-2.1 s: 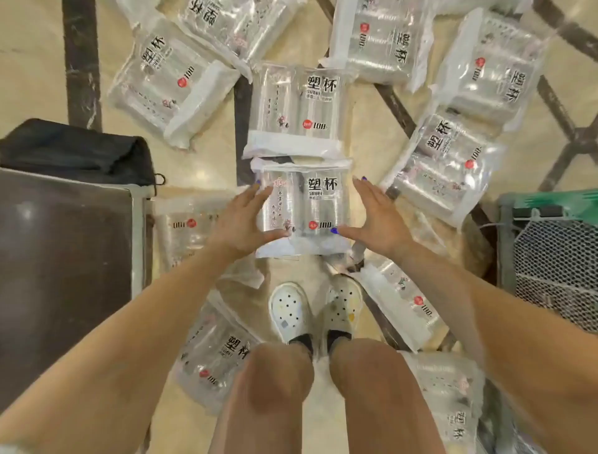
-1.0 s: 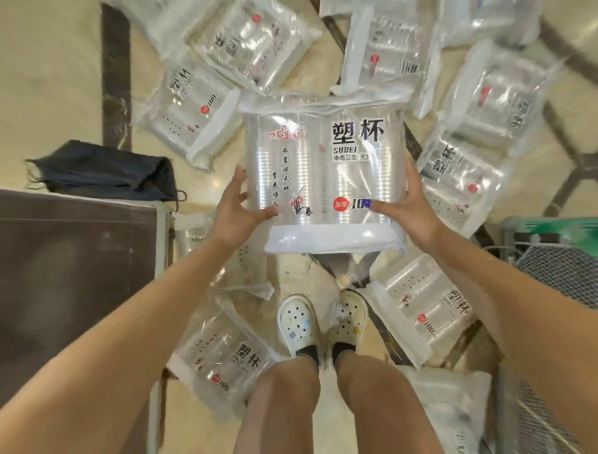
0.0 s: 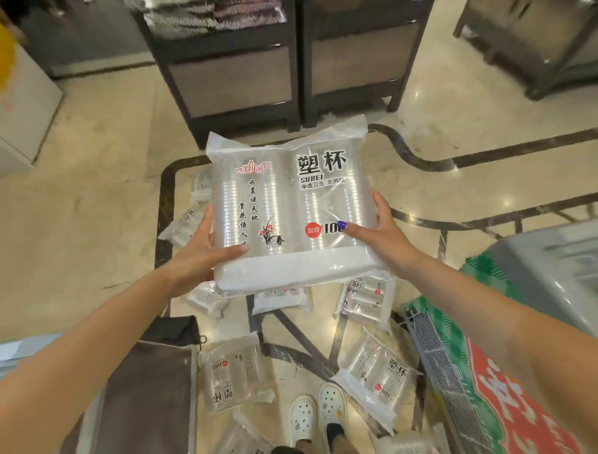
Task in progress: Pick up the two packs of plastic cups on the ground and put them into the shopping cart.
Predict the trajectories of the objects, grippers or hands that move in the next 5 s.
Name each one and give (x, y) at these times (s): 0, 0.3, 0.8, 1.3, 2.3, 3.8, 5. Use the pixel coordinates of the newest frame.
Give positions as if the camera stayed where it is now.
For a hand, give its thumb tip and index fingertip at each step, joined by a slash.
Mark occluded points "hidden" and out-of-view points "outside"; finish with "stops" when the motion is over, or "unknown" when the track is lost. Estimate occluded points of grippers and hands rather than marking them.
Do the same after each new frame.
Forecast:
clear pack of plastic cups: (292, 208) (360, 208) outside hidden hidden outside outside
left hand: (250, 250)/(223, 199) (305, 243)/(290, 202) outside/(561, 341) unknown
right hand: (344, 227)/(370, 189) (411, 241)/(436, 214) outside unknown

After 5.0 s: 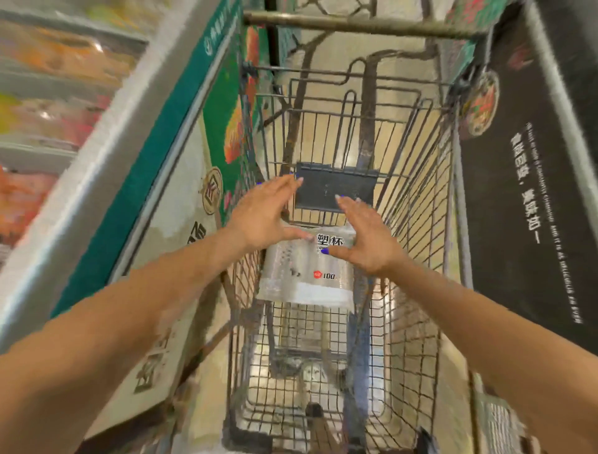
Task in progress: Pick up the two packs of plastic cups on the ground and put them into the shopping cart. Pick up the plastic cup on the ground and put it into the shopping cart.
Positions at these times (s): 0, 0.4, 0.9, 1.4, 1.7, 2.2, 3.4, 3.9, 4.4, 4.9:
clear pack of plastic cups: outside outside outside outside outside outside outside outside (147, 387) (330, 219)
left hand: (312, 235)/(299, 176) (142, 291)/(97, 178) outside unknown
right hand: (322, 247)/(338, 195) (219, 265)/(240, 153) outside outside outside outside outside outside outside/(285, 367) (382, 258)/(386, 246)

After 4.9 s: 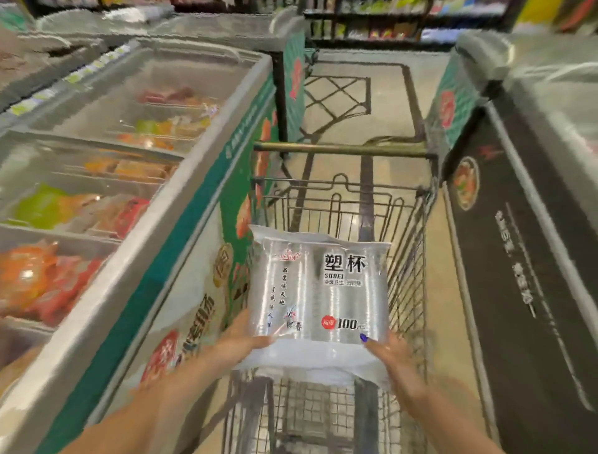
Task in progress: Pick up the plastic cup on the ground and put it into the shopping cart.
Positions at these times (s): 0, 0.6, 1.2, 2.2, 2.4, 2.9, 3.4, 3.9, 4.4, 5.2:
clear pack of plastic cups: (318, 304) (310, 331) (310, 322) (306, 369) stops
left hand: (284, 334)/(257, 304) (275, 355)/(265, 341) (281, 333)/(267, 314) outside unknown
right hand: (360, 343)/(367, 329) (333, 347)/(343, 348) (331, 333)/(350, 328) outside unknown

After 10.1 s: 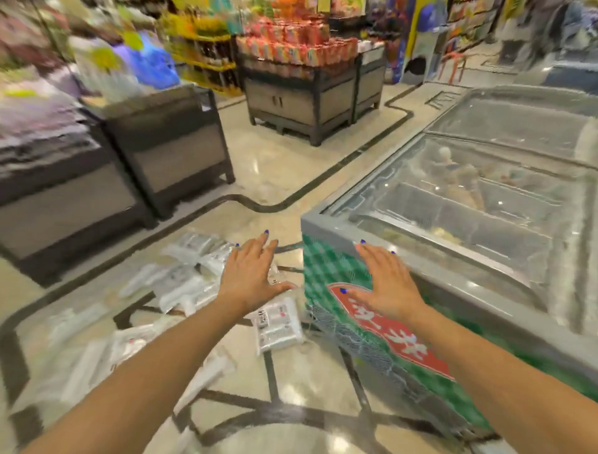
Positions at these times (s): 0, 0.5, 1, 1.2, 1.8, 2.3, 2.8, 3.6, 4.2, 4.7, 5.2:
clear pack of plastic cups: (278, 324) (278, 324) (278, 324) (278, 324) (272, 322) (271, 318) (244, 267) (255, 191) (477, 210) outside hidden
left hand: (295, 282)/(275, 236) (240, 267)/(219, 238) (242, 239)/(225, 226) (242, 257)/(230, 242) (263, 324)/(247, 316) (259, 325)/(251, 323) (228, 270)/(216, 268) (224, 144)/(226, 137) (406, 200)/(412, 179) outside unknown
right hand: (342, 285)/(357, 240) (278, 261)/(285, 229) (261, 237)/(265, 222) (256, 257)/(263, 242) (278, 318)/(290, 303) (279, 315)/(286, 309) (259, 263)/(265, 259) (281, 189)/(293, 164) (496, 248)/(567, 252) unknown

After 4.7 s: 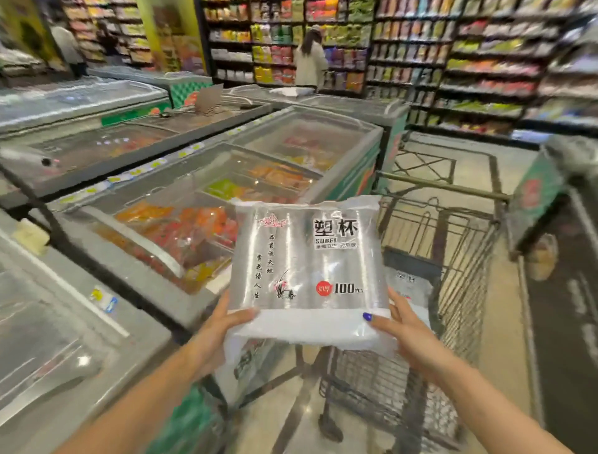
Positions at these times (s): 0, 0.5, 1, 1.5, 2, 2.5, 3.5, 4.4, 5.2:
clear pack of plastic cups: (310, 271) (404, 261) (409, 259) (407, 269) (400, 274) (403, 262) hidden hidden hidden
left hand: (264, 323)/(255, 287) (373, 262)/(358, 256) (384, 261)/(373, 254) (380, 271)/(371, 263) (373, 274)/(365, 269) (382, 251)/(370, 241) unknown
right hand: (365, 320)/(375, 282) (443, 306)/(455, 289) (436, 285)/(444, 279) (431, 287)/(438, 288) (425, 295)/(438, 297) (410, 259)/(416, 247) outside unknown

